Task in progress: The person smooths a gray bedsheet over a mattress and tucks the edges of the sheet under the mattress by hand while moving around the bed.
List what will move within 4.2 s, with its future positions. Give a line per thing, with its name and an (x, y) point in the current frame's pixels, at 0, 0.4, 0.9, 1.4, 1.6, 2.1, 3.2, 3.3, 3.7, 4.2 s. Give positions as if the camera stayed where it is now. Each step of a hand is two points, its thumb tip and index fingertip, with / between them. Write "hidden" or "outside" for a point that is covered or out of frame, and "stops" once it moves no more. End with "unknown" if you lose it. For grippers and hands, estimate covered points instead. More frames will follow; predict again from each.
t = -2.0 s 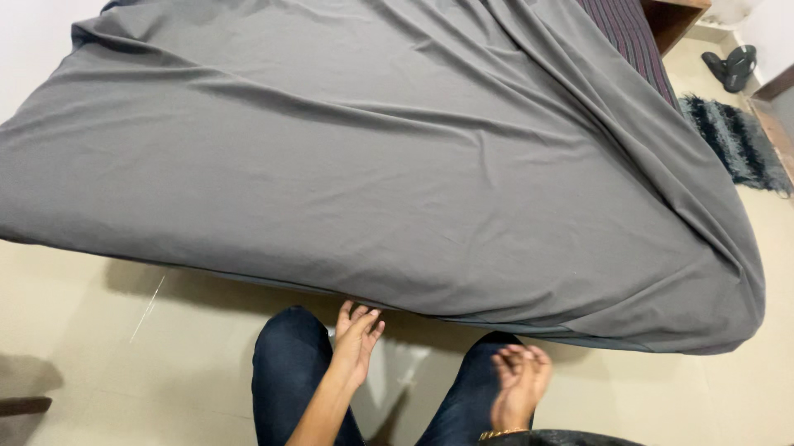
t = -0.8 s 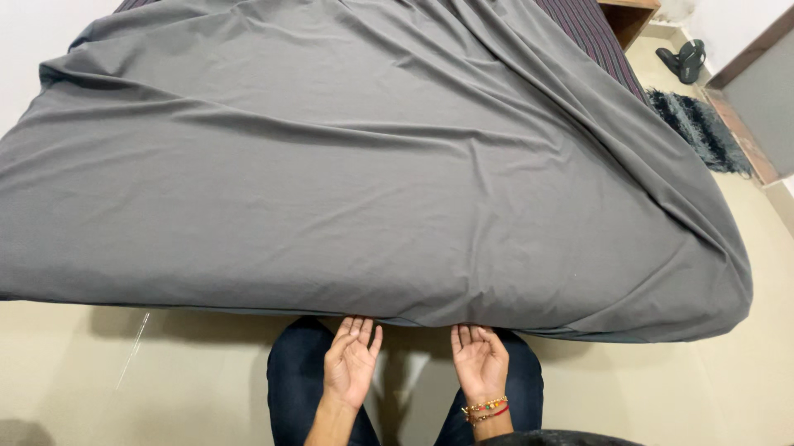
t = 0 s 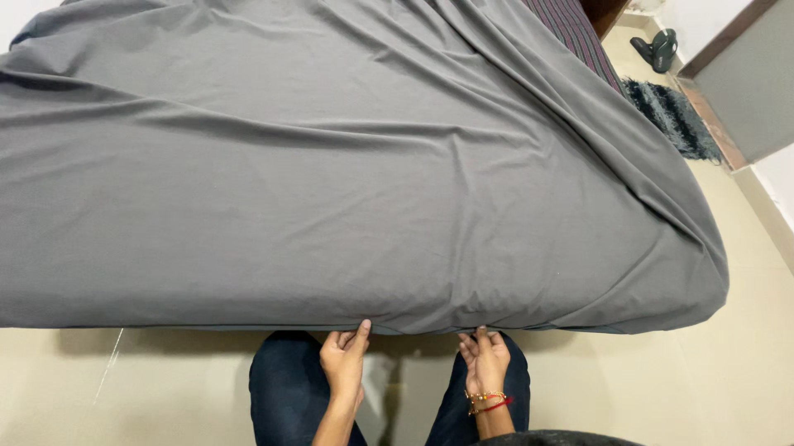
gray bedsheet: (354, 164) (354, 161) (358, 162) (359, 166) (363, 164) (362, 169) (370, 169) (370, 166) (384, 179) (415, 194)
left hand: (364, 326)/(361, 330) (356, 329)/(359, 331) (369, 330)/(362, 319) (379, 321)/(373, 324) (378, 326)/(369, 325) (344, 334)/(330, 322) (334, 314)/(357, 284) (349, 328)/(357, 284) (421, 345)/(412, 290) (486, 341)/(483, 283)
right hand: (482, 327)/(478, 332) (487, 324)/(483, 326) (494, 327)/(484, 308) (489, 325)/(481, 320) (473, 341)/(468, 326) (453, 345)/(458, 323) (413, 321)/(392, 299) (411, 333)/(399, 299) (528, 297)/(548, 267) (605, 303)/(617, 310)

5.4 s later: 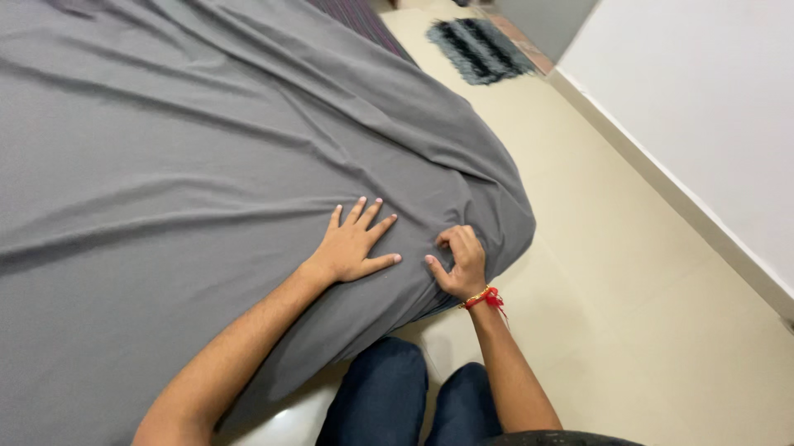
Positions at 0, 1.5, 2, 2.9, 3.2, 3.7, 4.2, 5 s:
gray bedsheet: (236, 186) (284, 178) (258, 196) (227, 187) (220, 183) (218, 200) (214, 218) (239, 210)
left hand: (397, 261)/(391, 216) (394, 224)/(394, 189) (381, 221)/(368, 182) (384, 215)/(364, 178) (385, 209)/(363, 175) (382, 212)/(359, 181) (401, 318)/(385, 319) (394, 313)/(389, 309)
right hand: (429, 253)/(442, 243) (513, 195)/(496, 195) (489, 165)/(489, 171) (466, 216)/(452, 189) (458, 184)/(452, 153) (484, 301)/(471, 289) (508, 265)/(478, 260) (541, 271)/(534, 254)

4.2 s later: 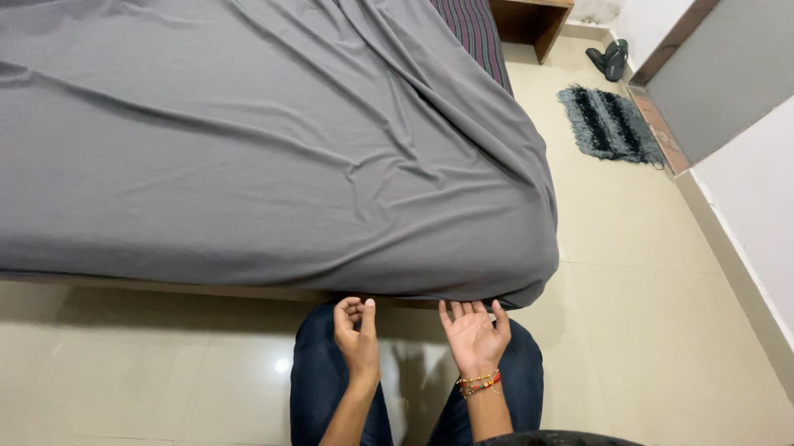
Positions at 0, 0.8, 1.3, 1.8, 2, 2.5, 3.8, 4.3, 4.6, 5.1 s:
gray bedsheet: (273, 146) (295, 152) (311, 152) (300, 151) (294, 148) (292, 149) (269, 153) (263, 155) (259, 148) (278, 144)
left hand: (373, 296)/(362, 293) (376, 300)/(374, 295) (382, 303)/(380, 297) (397, 304)/(395, 308) (399, 307)/(394, 313) (391, 304)/(389, 310) (327, 295)/(328, 303) (322, 306)/(325, 307) (308, 302)/(299, 291) (427, 306)/(432, 279)
right hand: (496, 303)/(472, 288) (530, 327)/(535, 314) (554, 279)/(535, 267) (499, 314)/(506, 310) (511, 309)/(509, 313) (522, 303)/(528, 303) (442, 316)/(439, 303) (450, 306)/(440, 304) (447, 328)/(471, 300) (517, 270)/(533, 247)

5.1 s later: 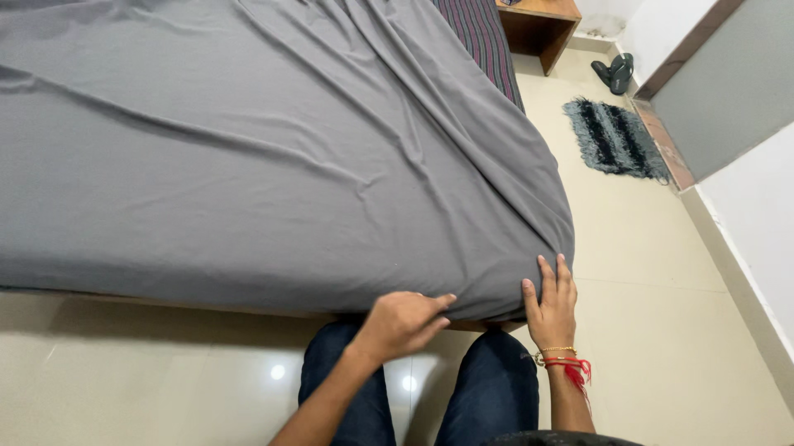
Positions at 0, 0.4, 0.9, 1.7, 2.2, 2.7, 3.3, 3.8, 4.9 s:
gray bedsheet: (292, 155) (292, 156) (299, 160) (282, 157) (272, 155) (260, 155) (271, 158) (277, 153) (270, 159)
left hand: (440, 318)/(444, 291) (379, 269)/(376, 258) (395, 269)/(392, 265) (284, 329)/(270, 321) (328, 313)/(334, 270) (296, 317)/(296, 270) (165, 286)/(171, 289) (122, 269)/(120, 267) (112, 259)/(110, 279)
right hand: (527, 282)/(542, 259) (563, 270)/(556, 270) (570, 306)/(560, 300) (460, 306)/(478, 266) (470, 316)/(472, 278) (416, 319)/(434, 271) (293, 282)/(297, 246) (297, 295)/(294, 240) (296, 299)/(291, 243)

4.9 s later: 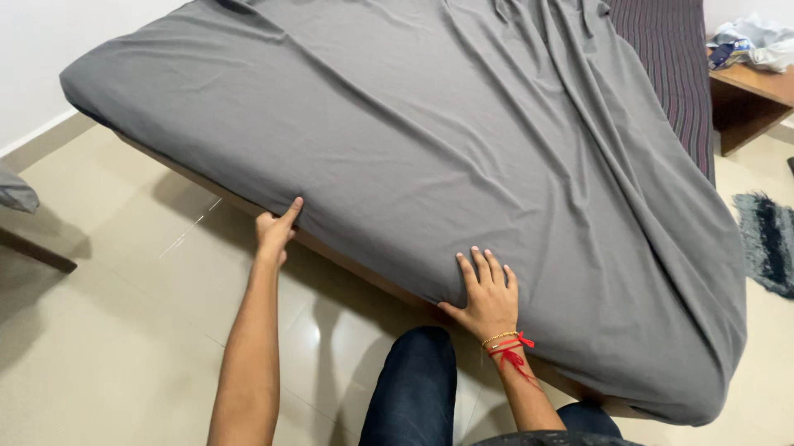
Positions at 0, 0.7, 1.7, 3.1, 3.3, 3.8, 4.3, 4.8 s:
gray bedsheet: (444, 164) (452, 163) (461, 171) (480, 167) (472, 162) (486, 164) stops
left hand: (298, 202)/(288, 216) (427, 308)/(455, 273) (487, 349)/(531, 320) (540, 321)/(534, 274) (534, 291)/(520, 250) (535, 289)/(516, 243) (533, 284)/(517, 241) (531, 281)/(517, 239)
right hand: (443, 305)/(460, 253) (496, 356)/(498, 303) (564, 398)/(572, 347) (662, 359)/(692, 343) (697, 330)/(714, 344) (719, 330)/(720, 348) (710, 285)/(720, 305) (710, 323)/(684, 335)

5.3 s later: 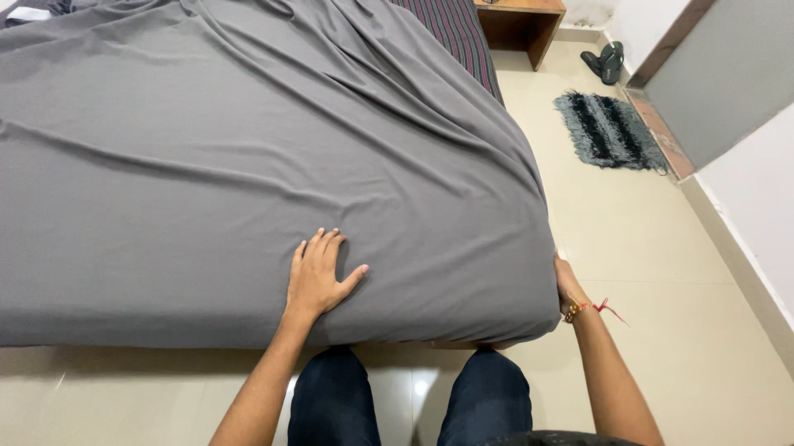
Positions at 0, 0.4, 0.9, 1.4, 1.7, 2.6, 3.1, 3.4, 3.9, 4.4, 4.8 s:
gray bedsheet: (273, 176) (271, 183) (271, 175) (289, 181) (296, 185) (298, 186) (278, 193) (278, 193) (271, 187) (281, 171) (306, 140)
left hand: (363, 267)/(341, 235) (357, 268)/(335, 236) (363, 285)/(348, 249) (363, 287)/(349, 253) (362, 287)/(347, 256) (404, 332)/(421, 302) (409, 357)/(408, 308) (346, 309)/(322, 269) (311, 300)/(285, 266) (306, 260)/(277, 230) (299, 211)/(276, 178)
right hand: (554, 250)/(541, 262) (555, 304)/(539, 318) (571, 325)/(568, 329) (543, 322)/(547, 328) (535, 325)/(538, 324) (543, 316)/(552, 316) (532, 346)/(537, 342) (460, 330)/(469, 294) (475, 215)/(481, 201) (468, 173)/(478, 173) (481, 169)/(492, 167)

